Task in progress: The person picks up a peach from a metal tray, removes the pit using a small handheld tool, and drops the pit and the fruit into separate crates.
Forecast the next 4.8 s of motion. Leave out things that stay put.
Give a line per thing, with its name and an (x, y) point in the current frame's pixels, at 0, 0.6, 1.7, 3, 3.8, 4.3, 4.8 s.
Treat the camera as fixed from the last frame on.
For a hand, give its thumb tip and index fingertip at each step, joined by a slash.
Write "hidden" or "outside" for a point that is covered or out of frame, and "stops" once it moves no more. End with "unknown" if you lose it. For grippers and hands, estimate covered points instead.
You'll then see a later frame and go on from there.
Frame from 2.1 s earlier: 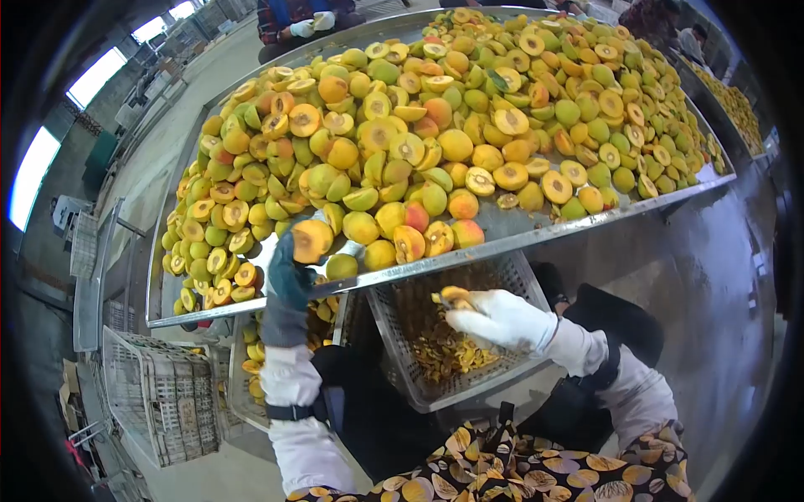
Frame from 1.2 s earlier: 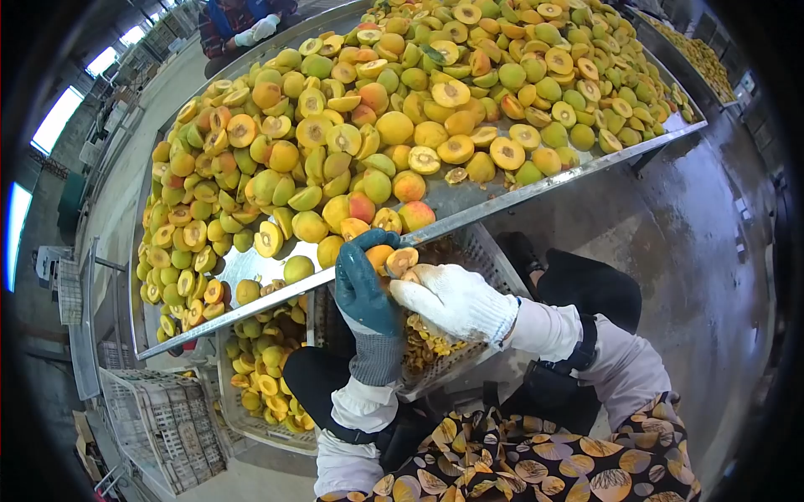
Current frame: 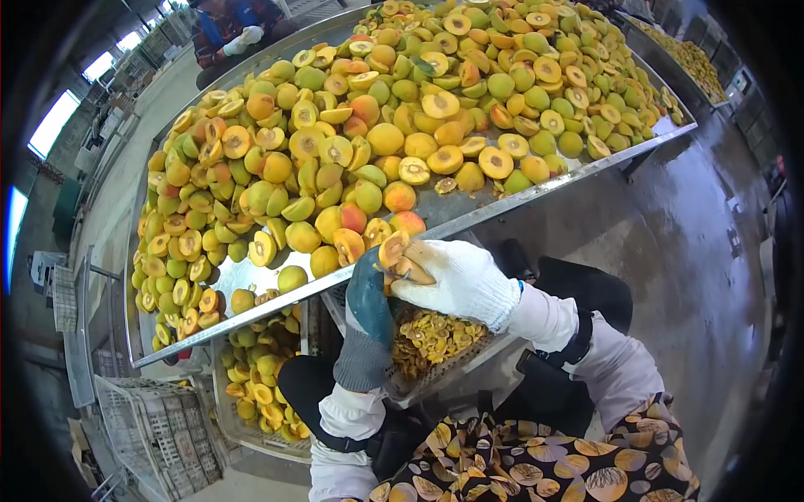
small pitting tool with wooden handle: (412, 269) (408, 285) (392, 285) (413, 287) (420, 302) (404, 302) (390, 271)
orange-yellow peach half: (393, 252) (383, 277) (379, 272) (393, 270) hidden hidden hidden
yellow peach half: (261, 248) (261, 248) (261, 248) (261, 248) (260, 240) (344, 266) (365, 266)
left hand: (377, 262)/(393, 248) (379, 272)/(360, 246) (340, 266)/(380, 244) (365, 240)/(410, 257) (274, 239)/(253, 234) (364, 263)/(333, 234) (326, 251)/(359, 240)
right hand: (395, 290)/(409, 264) (401, 306)/(414, 298) (390, 297)/(404, 324) (401, 297)/(418, 322) (415, 319)/(435, 302) (379, 266)/(378, 314) (385, 289)/(394, 274)

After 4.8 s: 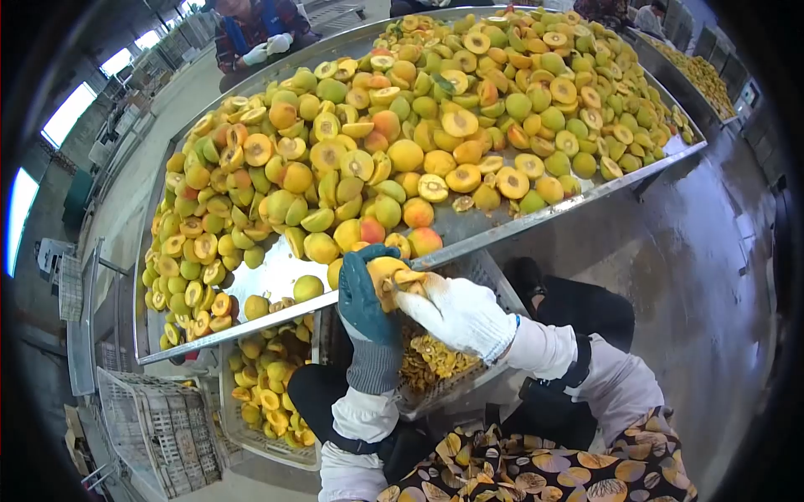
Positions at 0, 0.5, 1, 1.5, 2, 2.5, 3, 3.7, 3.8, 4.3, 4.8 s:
small pitting tool with wooden handle: (410, 285) (417, 315) (424, 292) (451, 324) (445, 303) (428, 323) (427, 308) (413, 279) (413, 280) (406, 288) (408, 287)
yellow peach half: (387, 280) (376, 283) (398, 272) (430, 280) hidden hidden hidden hidden hidden hidden hidden
yellow-green peach half: (295, 241) (295, 241) (295, 241) (295, 241) (295, 241) (294, 240) (365, 278) (387, 273) (388, 276) stops
left hand: (349, 263)/(380, 254) (339, 283)/(370, 255) (372, 268)/(392, 255) (411, 262)/(438, 268) (300, 320)/(292, 327) (306, 239)/(288, 236) (359, 271)/(353, 244) (401, 278)/(369, 246) (396, 276)/(368, 250) (392, 263)/(380, 247) (355, 272)/(385, 248)
right hand: (404, 303)/(413, 289) (394, 300)/(405, 335) (405, 305)/(413, 326) (429, 304)/(437, 336) (435, 325)/(449, 308) (425, 343)/(445, 325) (409, 274)/(395, 316) (413, 300)/(419, 304) (411, 312)/(417, 302) (410, 314)/(404, 300) (405, 315)/(404, 304)

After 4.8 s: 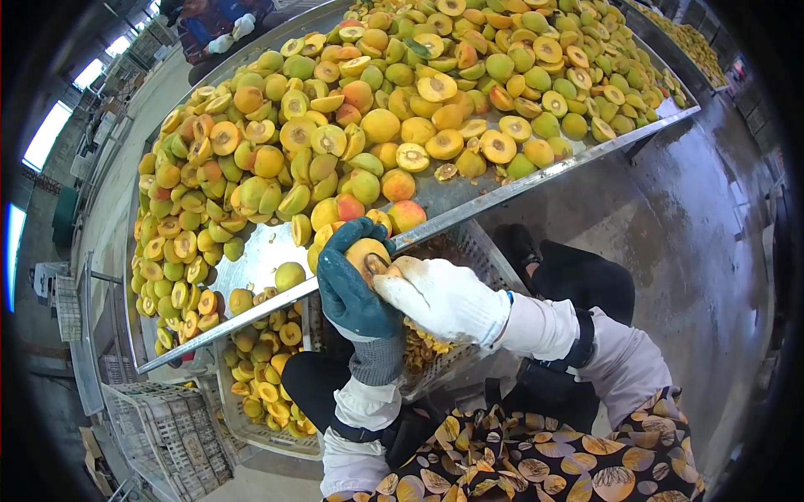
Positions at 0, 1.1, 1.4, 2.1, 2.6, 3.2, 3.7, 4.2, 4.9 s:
small pitting tool with wooden handle: (387, 270) (452, 309) (446, 311) (438, 287) (411, 285) (402, 275) (411, 280) (435, 311) (427, 298)
yellow-green peach half: (367, 260) (419, 262) (420, 265) hidden hidden hidden hidden hidden hidden
green-skinned peach half: (289, 276) (289, 276) (289, 276) (289, 276) (260, 256) (371, 270) (384, 263) (396, 266) hidden
left hand: (325, 261)/(358, 229) (384, 244)/(423, 237) (391, 254)/(421, 241) (259, 305)/(249, 310) (270, 256)/(255, 246) (326, 255)/(371, 234) (343, 254)/(391, 241) (364, 244)/(406, 248) (253, 288)/(238, 287)
right hand: (386, 302)/(384, 289) (422, 276)/(433, 326) (420, 282)/(434, 329) (433, 305)/(453, 286) (404, 301)/(412, 306) (392, 291)/(408, 303) (399, 309)/(409, 310) (399, 289)/(416, 326) (417, 313)/(442, 304)

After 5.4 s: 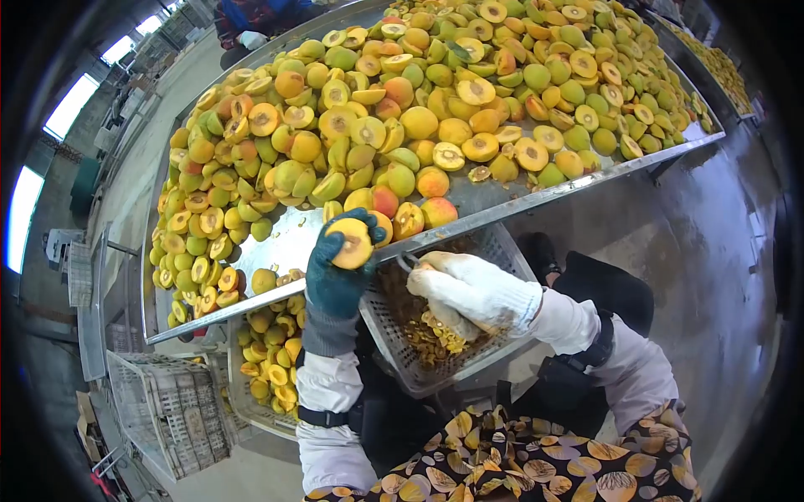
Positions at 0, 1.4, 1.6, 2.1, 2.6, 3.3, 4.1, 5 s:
small pitting tool with wooden handle: (421, 267) (455, 295) (466, 284) (454, 288) (455, 295) (449, 289) (453, 282) (479, 285)
yellow peach half: (349, 242) (427, 245) (441, 246) hidden hidden hidden hidden hidden
golden peach half: (350, 245) (350, 245) (350, 245) (350, 245) (297, 239) (394, 249) (423, 247) (454, 238)
left hand: (332, 233)/(356, 213) (402, 234)/(435, 230) (412, 225)/(453, 234) (283, 275)/(275, 281) (305, 236)/(289, 237) (401, 243)/(390, 222) (397, 237)/(418, 220) (426, 219)/(461, 225)
right hand: (420, 279)/(429, 297) (433, 262)/(440, 307) (451, 254)/(457, 301) (450, 304)/(472, 291) (449, 309)/(472, 293) (426, 257)/(433, 298) (440, 261)/(448, 301) (468, 254)/(472, 308)

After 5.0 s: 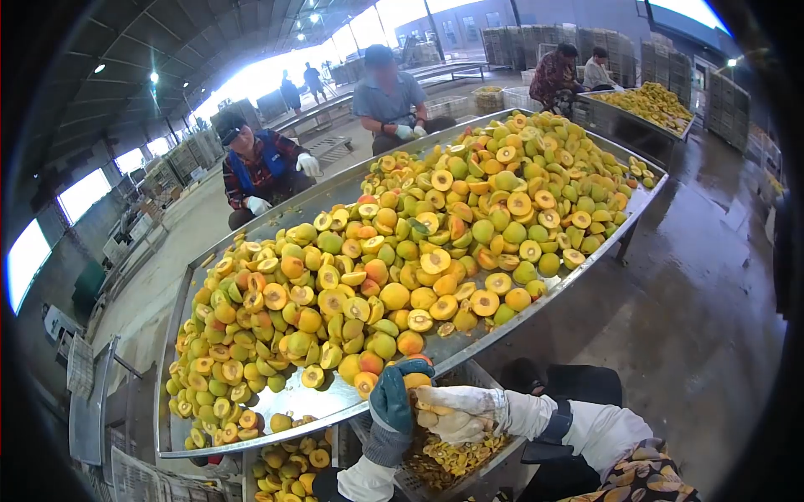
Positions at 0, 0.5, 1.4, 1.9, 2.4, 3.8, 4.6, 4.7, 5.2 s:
small pitting tool with wooden handle: (435, 408) (430, 424) (411, 428) (407, 378) (407, 393) (425, 409) (398, 413) (398, 420) (434, 428)
golden peach half: (416, 382) (343, 433) hidden hidden hidden hidden hidden hidden hidden
yellow peach half: hidden hidden (283, 394) (384, 395) (382, 396) (400, 384) (389, 397) (380, 402) hidden
left hand: (393, 373)/(420, 372) (337, 415)/(350, 422) (295, 394)/(270, 376) (401, 410)/(375, 377) (391, 389)/(373, 375) (380, 378)/(404, 374) (367, 384)/(393, 381) (359, 390)/(380, 384) (281, 397)/(264, 392)
right hand: (424, 390)/(433, 423) (430, 440)/(447, 426) (406, 442)/(416, 433) (388, 393)/(400, 404) (401, 402)/(407, 416) (409, 396)/(419, 423) (395, 421)/(412, 438) (393, 434)/(406, 433) (431, 443)/(444, 432)

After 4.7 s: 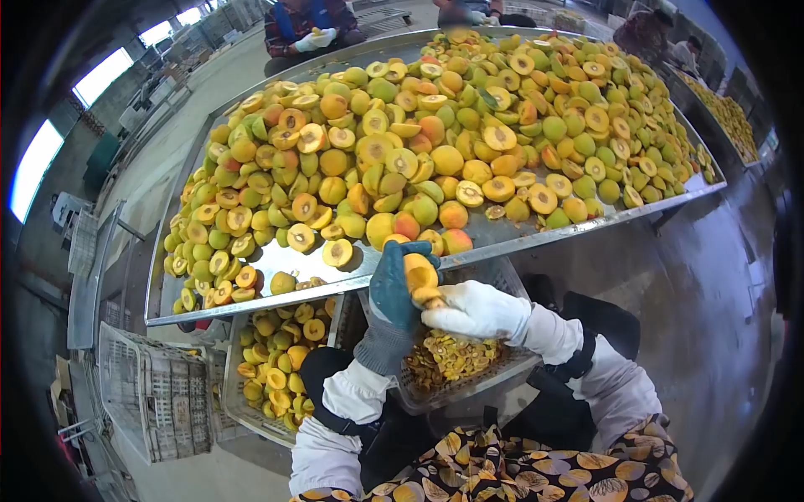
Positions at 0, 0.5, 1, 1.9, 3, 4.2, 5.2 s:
small pitting tool with wooden handle: (435, 302) (459, 322) (430, 292) (442, 269) (486, 290) (460, 319) (454, 259)
yellow peach half: hidden hidden (317, 239) (426, 252) (462, 249) hidden hidden
yellow peach half: (337, 252) (337, 252) (337, 252) (337, 252) (337, 252) (337, 252) (412, 261)
left hand: (399, 253)/(424, 252) (291, 252)/(271, 245) (316, 229)/(315, 223) (401, 248)/(415, 227) (443, 245)/(459, 232) (311, 276)/(295, 279) (391, 254)/(408, 240)
right hand: (427, 319)/(438, 322) (453, 339)/(466, 329) (431, 299)/(436, 320) (441, 296)/(431, 279) (472, 262)/(473, 300) (456, 334)/(474, 324) (447, 280)/(454, 274)

